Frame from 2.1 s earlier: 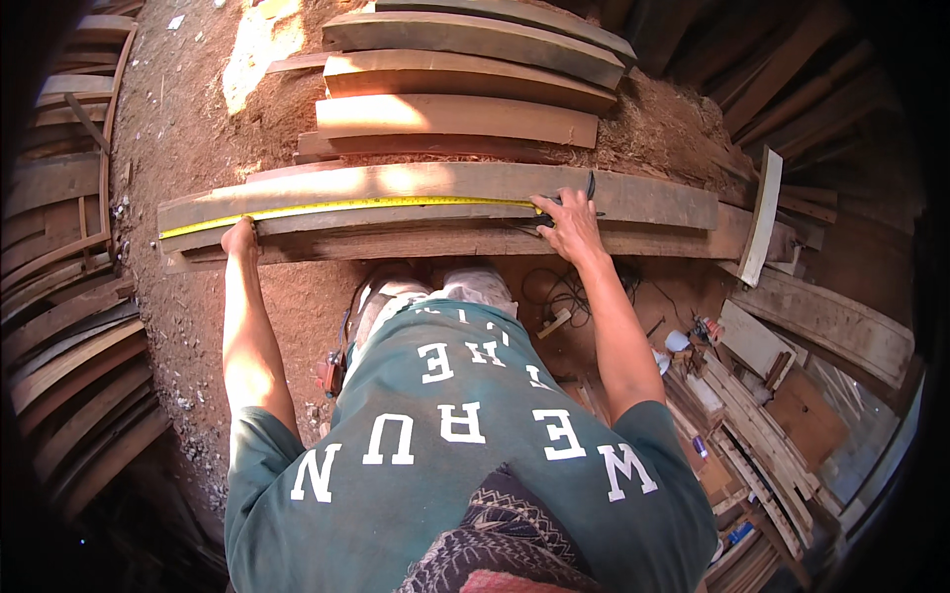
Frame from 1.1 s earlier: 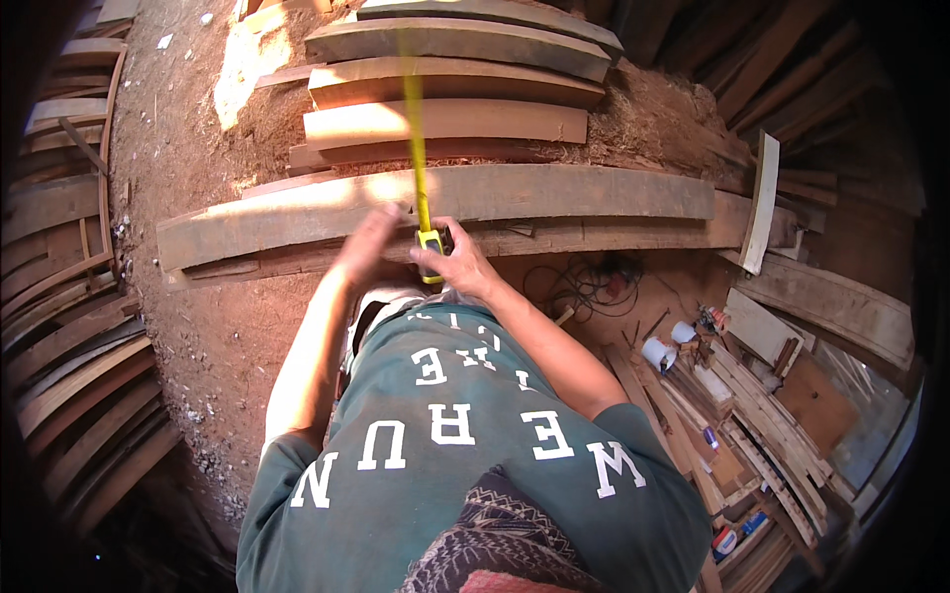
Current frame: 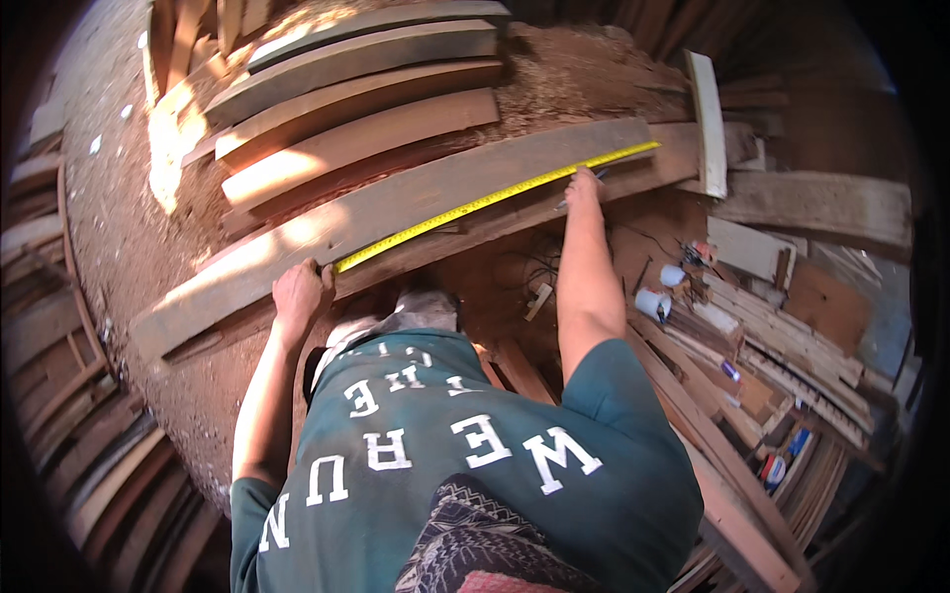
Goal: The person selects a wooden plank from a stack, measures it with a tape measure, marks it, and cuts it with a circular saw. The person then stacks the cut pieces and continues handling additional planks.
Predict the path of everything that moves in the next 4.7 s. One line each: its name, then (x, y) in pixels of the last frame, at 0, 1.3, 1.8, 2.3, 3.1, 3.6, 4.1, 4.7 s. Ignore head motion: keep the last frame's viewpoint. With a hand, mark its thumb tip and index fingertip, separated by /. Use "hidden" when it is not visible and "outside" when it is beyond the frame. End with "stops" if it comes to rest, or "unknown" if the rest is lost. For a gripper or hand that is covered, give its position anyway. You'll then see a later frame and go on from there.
yellow and black tape measure: (324, 274) (326, 298) (297, 263) (293, 263) stops
long grey-brown wooden plank: (401, 205) (401, 205) (401, 205) (401, 205) (409, 182) (439, 182) (434, 176) (420, 192)
small wooden block: hidden hidden hidden hidden (432, 224) (422, 245) (396, 251) hidden
dark marking pencil: (566, 203) (401, 255) hidden hidden hidden hidden hidden hidden
left hand: (328, 269)/(314, 276) (330, 290)/(315, 298) (320, 257)/(301, 270) (285, 263)/(244, 230) (383, 224)/(402, 155) (424, 224)/(442, 156) (416, 221)/(434, 151) (451, 244)/(452, 180)
right hand: (578, 164)/(576, 171) (386, 257)/(386, 251) unknown

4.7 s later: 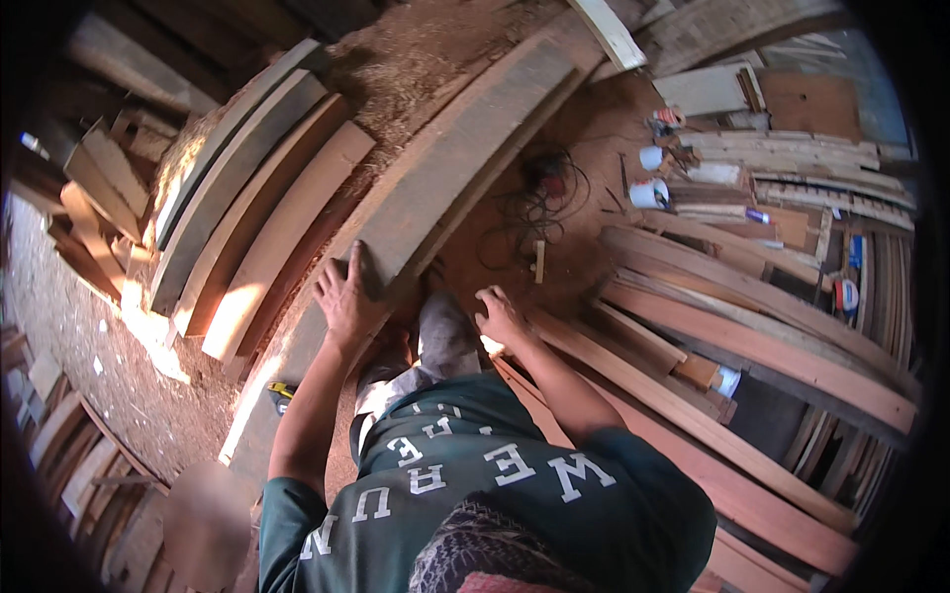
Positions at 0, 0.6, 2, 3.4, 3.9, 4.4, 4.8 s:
white wooden saw guide board: (606, 27) (606, 27) (283, 289) (269, 256) stops
red and grey circular saw: (549, 181) (549, 181) (549, 181) (560, 189) (533, 248) (465, 354) (472, 386)
left hand: (391, 294)/(353, 241) (535, 186)/(541, 157) (377, 381)/(351, 340) (341, 390)/(300, 357) (349, 373)/(321, 331) (349, 368)/(341, 331) (338, 360)/(344, 320)
right hand: (477, 316)/(478, 295) (556, 169)/(562, 168) (383, 354)/(372, 351) (547, 196)/(545, 182) (536, 246)/(543, 249) (481, 373)/(479, 360) (483, 411)/(480, 385)

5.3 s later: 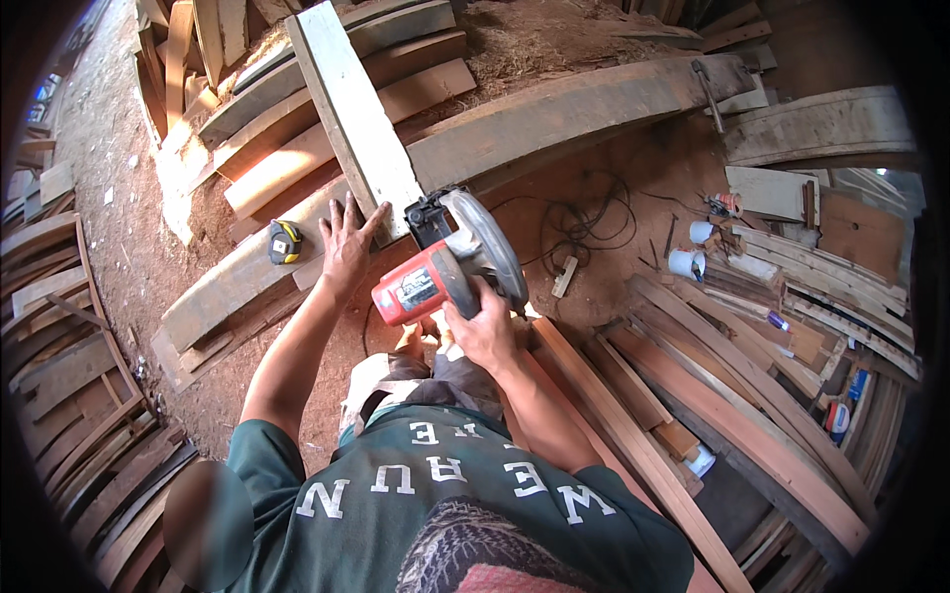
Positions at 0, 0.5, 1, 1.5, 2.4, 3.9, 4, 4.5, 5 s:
red and grey circular saw: (450, 267) (417, 262) (403, 248) (400, 230) (382, 182) (383, 156) (438, 171) (669, 228) (660, 166)
left hand: (355, 241)/(385, 204) (328, 254)/(316, 212) (338, 284)/(315, 210) (352, 280)/(329, 206) (348, 280)/(331, 209) (341, 286)/(328, 210) (345, 282)/(329, 207) (356, 275)/(319, 206) (465, 344)/(417, 339)
right hand: (449, 303)/(457, 288) (427, 302)/(436, 288) (421, 293)/(431, 284) (413, 284)/(422, 270) (387, 238)/(395, 225) (390, 196)/(397, 176) (435, 212)/(445, 194) (644, 260)/(653, 246) (642, 213)/(634, 181)

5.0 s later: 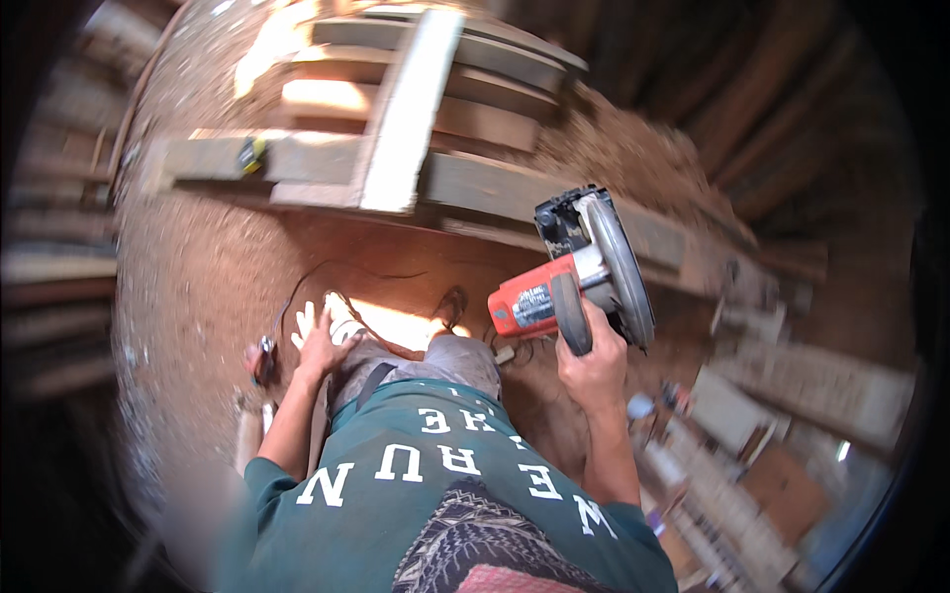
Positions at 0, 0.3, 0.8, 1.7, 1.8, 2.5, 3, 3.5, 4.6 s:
white wooden saw guide board: (411, 111) (411, 111) (411, 111) (411, 111) (411, 111) (411, 111) (411, 111) (411, 111) (627, 119)
red and grey circular saw: (579, 279) (186, 354) (193, 343) (240, 276) stops
left hand: (358, 338)/(327, 304) (361, 376)/(337, 365) (338, 375)/(320, 379) (307, 372)/(296, 377) (305, 372)/(295, 377) (341, 370)/(330, 373) (404, 411)/(407, 411) (322, 317)/(306, 311) (266, 169)/(248, 149)
right hand: (564, 332)/(576, 299) (385, 367)/(345, 327) (248, 331)/(238, 327) (274, 278)/(271, 277) (275, 285)/(275, 282) (381, 299)/(380, 292) (478, 281)/(474, 270) (458, 248)/(458, 243) (647, 224)/(651, 216)

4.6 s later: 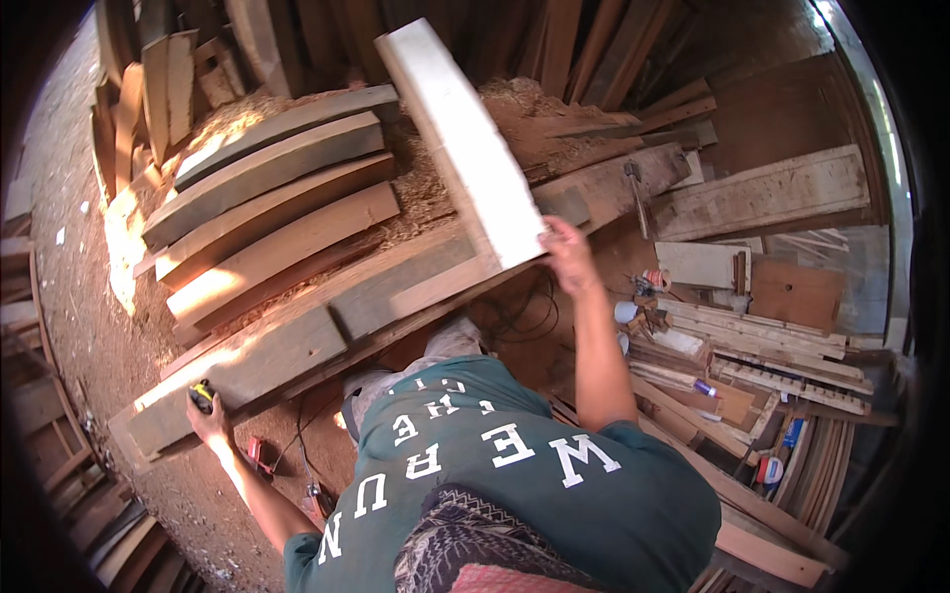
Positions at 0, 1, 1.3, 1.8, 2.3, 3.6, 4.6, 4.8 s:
yellow and black tape measure: (202, 396) (545, 206) (582, 202) hidden hidden hidden hidden hidden
long grey-brown wooden plank: (438, 274) (438, 274) (438, 274) (455, 259) (459, 256) (376, 157) (301, 214) (270, 197)
white wooden saw guide board: (468, 145) (596, 155) (576, 140) stops
left hand: (214, 394)/(187, 389) (530, 215)/(502, 209) (564, 226)/(544, 219) (409, 329)/(398, 330) (372, 314)/(378, 326) (382, 206)/(347, 180) (286, 251)/(257, 247) (225, 314)/(215, 322)
right hand: (541, 237)/(540, 221) (609, 210)/(614, 199) (571, 201)/(561, 192) (574, 190)/(581, 183) (567, 193)/(577, 191) (532, 123)/(530, 126) (403, 158)/(383, 138) (340, 168)/(328, 142)

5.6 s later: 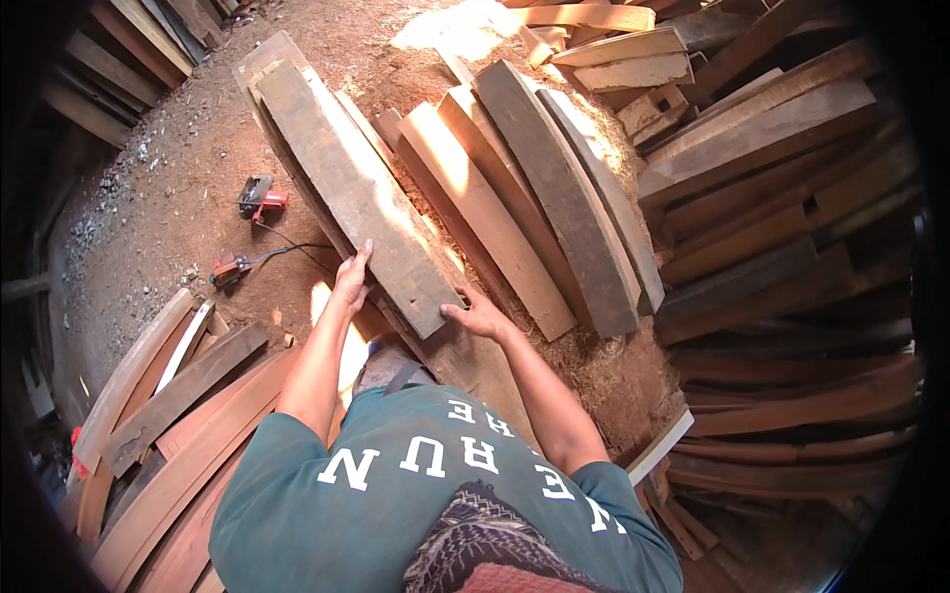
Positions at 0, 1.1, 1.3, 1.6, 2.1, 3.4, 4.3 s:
cut grey-brown plank piece with a knot: (353, 193) (388, 197) (426, 242) (533, 247) (557, 202) stops
small wooden block: hidden (415, 300) (415, 300) (415, 300) (415, 300) (539, 430) (563, 468)
left hand: (367, 242)/(372, 247) (350, 205)/(370, 207) (371, 202)/(378, 210) (499, 215)/(490, 207) (501, 240)/(492, 222) (512, 436)/(532, 412) (431, 369)/(439, 347)
right hand: (444, 305)/(457, 286) (476, 300)/(495, 274) (534, 358)/(549, 326) (610, 397)/(628, 367) (615, 311)/(633, 309) (519, 458)/(531, 451) (545, 437)/(568, 432)

